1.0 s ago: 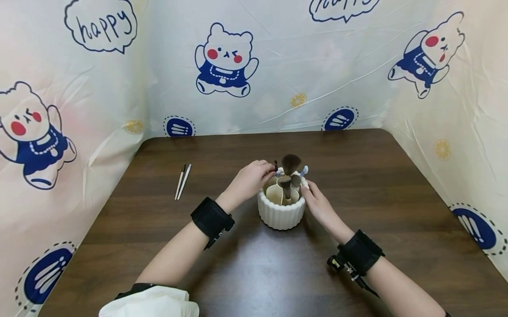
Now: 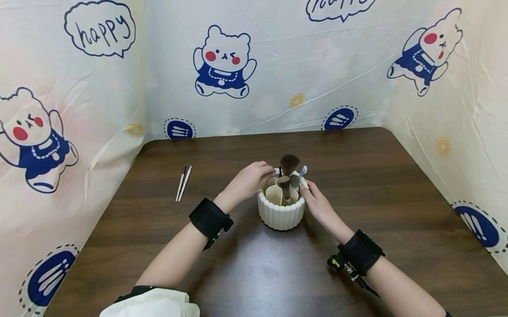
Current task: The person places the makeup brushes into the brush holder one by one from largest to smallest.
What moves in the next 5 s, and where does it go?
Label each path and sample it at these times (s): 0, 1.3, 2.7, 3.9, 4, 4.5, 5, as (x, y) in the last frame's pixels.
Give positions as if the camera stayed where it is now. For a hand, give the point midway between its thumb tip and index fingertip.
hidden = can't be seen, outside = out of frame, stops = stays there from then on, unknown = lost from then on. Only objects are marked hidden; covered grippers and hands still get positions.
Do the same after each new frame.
thin beige and brown makeup brush: (181, 183) hidden (183, 180) (202, 144) (212, 139) (253, 148) (267, 171)
left hand: (267, 176) (181, 156) (173, 177) (194, 139) (203, 136) (247, 148) (260, 172)

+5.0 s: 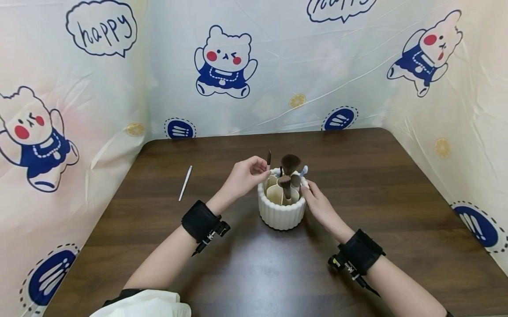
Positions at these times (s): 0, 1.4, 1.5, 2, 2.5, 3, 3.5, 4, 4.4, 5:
thin beige and brown makeup brush: (268, 171) (275, 180) stops
left hand: (261, 171) (266, 184) (266, 185) (263, 186) (261, 184) (260, 185) (263, 183) (219, 139) (183, 146) (179, 167)

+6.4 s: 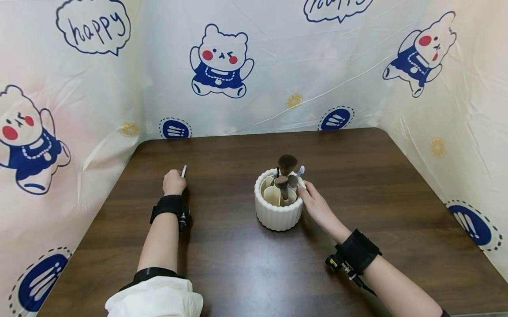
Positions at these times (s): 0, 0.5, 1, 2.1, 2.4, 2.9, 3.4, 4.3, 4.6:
thin lavender makeup brush: (183, 179) (181, 156) (199, 138) (261, 148) (267, 159) (268, 169) (273, 182) (278, 192) (279, 193)
left hand: (174, 177) (173, 152) (191, 127) (252, 142) (257, 152) (260, 163) (267, 180) (271, 196) (270, 196)

